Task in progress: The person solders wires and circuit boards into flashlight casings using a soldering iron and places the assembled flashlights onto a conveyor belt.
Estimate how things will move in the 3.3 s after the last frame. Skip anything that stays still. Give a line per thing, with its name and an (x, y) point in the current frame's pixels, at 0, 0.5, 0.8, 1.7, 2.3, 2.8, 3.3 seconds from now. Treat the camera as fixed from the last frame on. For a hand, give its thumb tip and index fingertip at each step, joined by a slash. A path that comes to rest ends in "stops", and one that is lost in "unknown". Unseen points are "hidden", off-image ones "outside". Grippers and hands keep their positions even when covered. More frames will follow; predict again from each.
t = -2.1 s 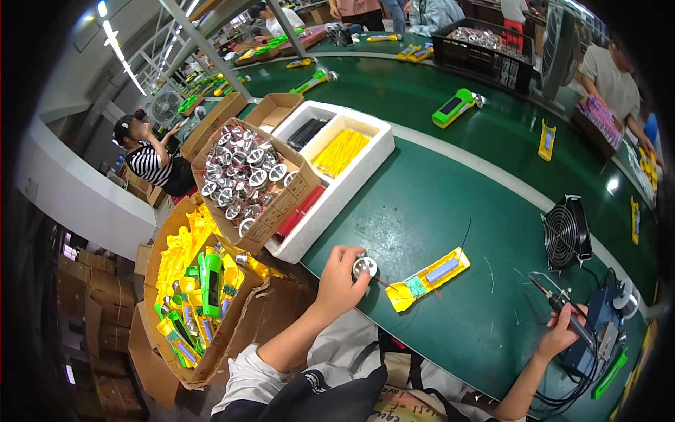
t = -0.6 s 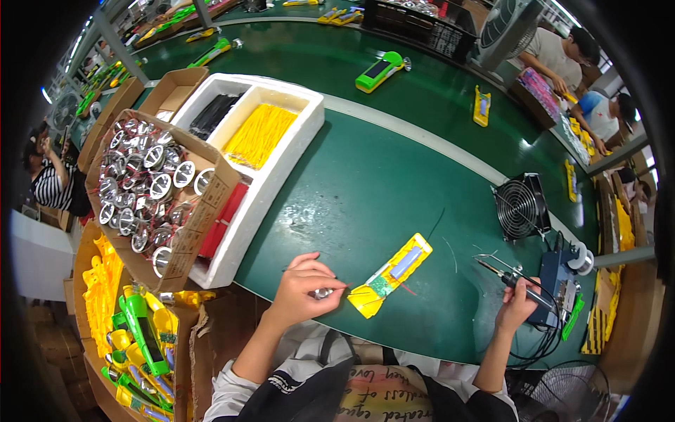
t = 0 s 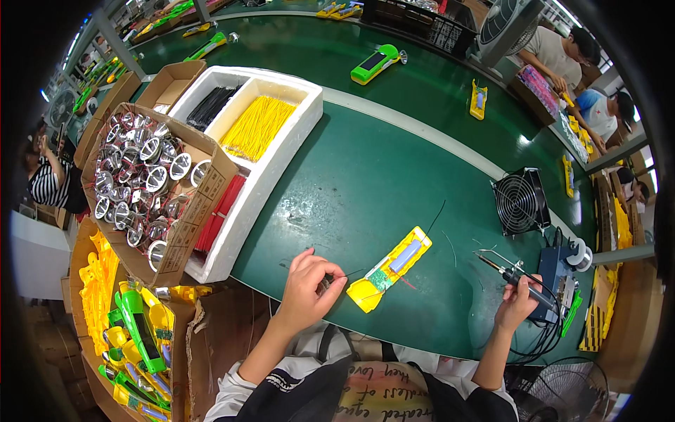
soldering iron: (522, 284) (495, 296) (455, 297) (443, 294) (453, 298) (516, 302) (516, 302)
silver reflector with wires: (322, 285) hidden hidden hidden hidden hidden (339, 301)
left hand: (338, 279)/(336, 276) (357, 292)/(354, 292) (364, 293)/(359, 292) (362, 291)/(359, 293) (363, 290)/(358, 292) (362, 292)/(358, 291) (360, 304)/(363, 299)
right hand: (524, 277)/(525, 277) (503, 287)/(506, 290) (458, 289)/(464, 291) (443, 286)/(453, 289) (451, 290)/(462, 292) (522, 297)/(522, 300) (523, 297)/(523, 300)

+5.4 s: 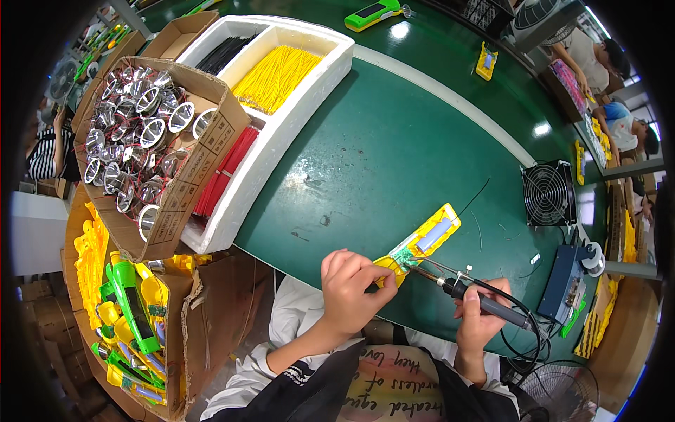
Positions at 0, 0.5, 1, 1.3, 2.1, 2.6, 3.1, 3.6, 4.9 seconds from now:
soldering iron: (467, 294) (466, 294) (466, 293) (466, 294) (502, 303) (535, 289) (539, 270) (533, 269) (545, 273)
yellow flashlight casing with battery: (419, 245) (419, 245) (419, 245) (419, 245) (419, 245) (415, 242) (417, 216) (411, 30) (447, 128)
right hand: (469, 287)/(478, 292) (467, 288)/(478, 293) (468, 287)/(479, 293) (467, 288)/(479, 293) (512, 297)/(514, 301) (543, 283)/(543, 286) (543, 264)/(543, 267) (534, 263)/(532, 266) (550, 269)/(550, 271)

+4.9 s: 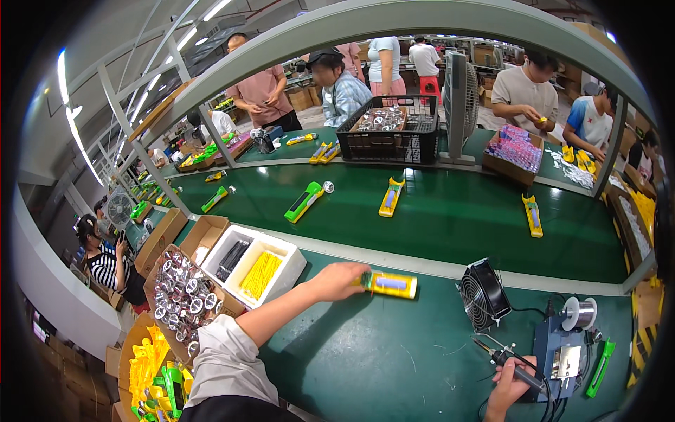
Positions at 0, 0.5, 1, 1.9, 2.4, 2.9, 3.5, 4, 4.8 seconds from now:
soldering iron: (508, 365) (505, 366) (505, 367) (516, 362) (509, 362) (505, 359) (494, 366) (475, 380) (414, 410)
yellow flashlight casing with battery: (382, 283) (365, 196) (356, 189) stops
silver reflector with wires: hidden (339, 222) (335, 208) stops
yellow flashlight casing with battery: (391, 197) (391, 197) (387, 191) (348, 356) (356, 369) stops
silver reflector with wires: hidden hidden hidden hidden hidden hidden (294, 397) (330, 404) (338, 405)
left hand: (362, 290)/(367, 270) (367, 207)/(356, 205) (391, 202)/(379, 195) (354, 343)/(369, 342) (214, 297)/(215, 290) (202, 282)/(201, 279) (310, 392)/(305, 390) (343, 395)/(339, 394) (349, 395)/(343, 396)
right hand: (513, 359)/(516, 359) (503, 359)/(503, 361) (505, 359)/(506, 361) (516, 354)/(515, 353) (506, 356)/(511, 358) (498, 349)/(503, 354) (497, 359)/(501, 356) (476, 373)/(483, 374) (415, 404)/(425, 407)

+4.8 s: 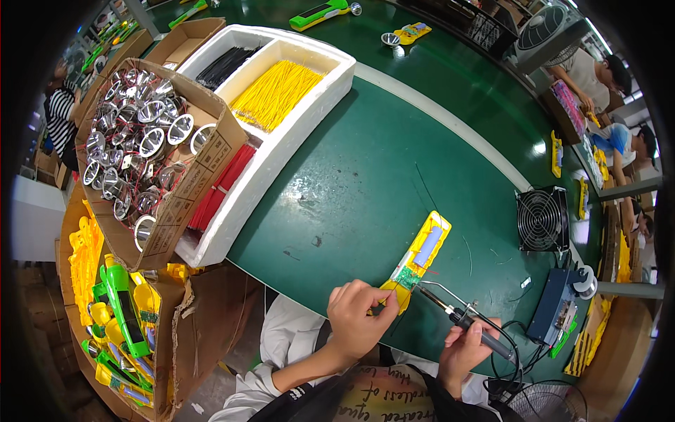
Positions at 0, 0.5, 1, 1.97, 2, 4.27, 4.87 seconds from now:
soldering iron: (471, 326) (458, 323) (458, 323) (497, 329) (498, 328) (473, 319) (513, 328)
silver reflector with wires: (374, 309) (376, 309) (371, 310) (361, 313) (361, 312) hidden hidden
right hand: (481, 321)/(479, 323) (464, 319)/(466, 320) (463, 319)/(466, 323) (504, 325)/(504, 326) (504, 325)/(504, 326) (478, 312)/(483, 316) (520, 323)/(518, 327)

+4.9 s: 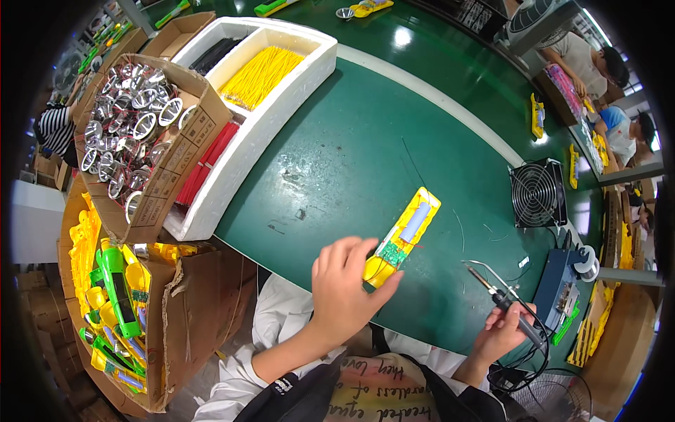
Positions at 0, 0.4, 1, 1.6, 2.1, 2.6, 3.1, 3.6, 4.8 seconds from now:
soldering iron: (510, 308) (551, 315) (546, 294) (531, 278) (533, 280) (500, 302) (484, 308) (470, 307) (469, 305)
yellow flashlight casing with battery: (402, 237) (405, 247) (378, 268) (387, 278) (387, 281) stops
silver reflector with wires: hidden (319, 218) (421, 205) (446, 256) (449, 290) stops
left hand: (388, 270)/(377, 247) (376, 234)/(389, 223) (384, 259)/(410, 265) (359, 292)/(380, 265) (383, 287)/(387, 281) (385, 299)/(385, 295) (383, 298)/(387, 294) unknown
right hand: (518, 302)/(516, 308) (560, 316)/(557, 313) (553, 290)/(550, 290) (534, 270)/(534, 274) (540, 275)/(538, 280) (508, 296)/(509, 297) (489, 301)/(492, 301) (471, 299)/(478, 301) (472, 298)/(479, 299)

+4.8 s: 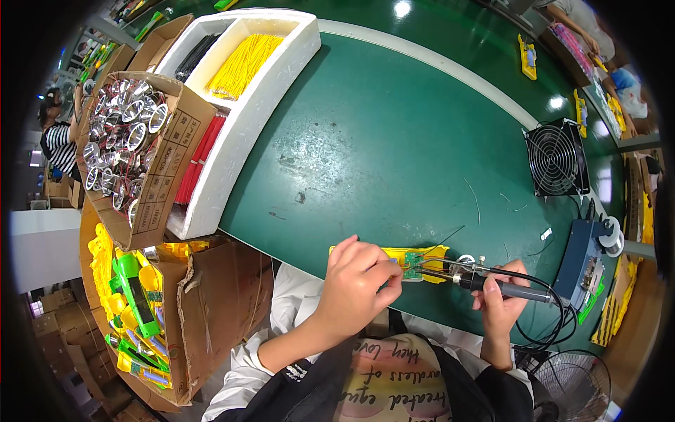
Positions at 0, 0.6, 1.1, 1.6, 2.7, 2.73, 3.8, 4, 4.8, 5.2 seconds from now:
soldering iron: (486, 285) (517, 287) (491, 293) (482, 289) (481, 290) (482, 290) (527, 279) (529, 272) (503, 214) (511, 228)
right hand: (489, 278)/(497, 278) (523, 279)/(524, 281) (494, 287)/(502, 286) (481, 286)/(492, 286) (482, 285)/(493, 286) (482, 285)/(493, 286) (539, 273)/(538, 274) (540, 265)/(539, 267) (505, 204)/(510, 209) (515, 219)/(519, 222)

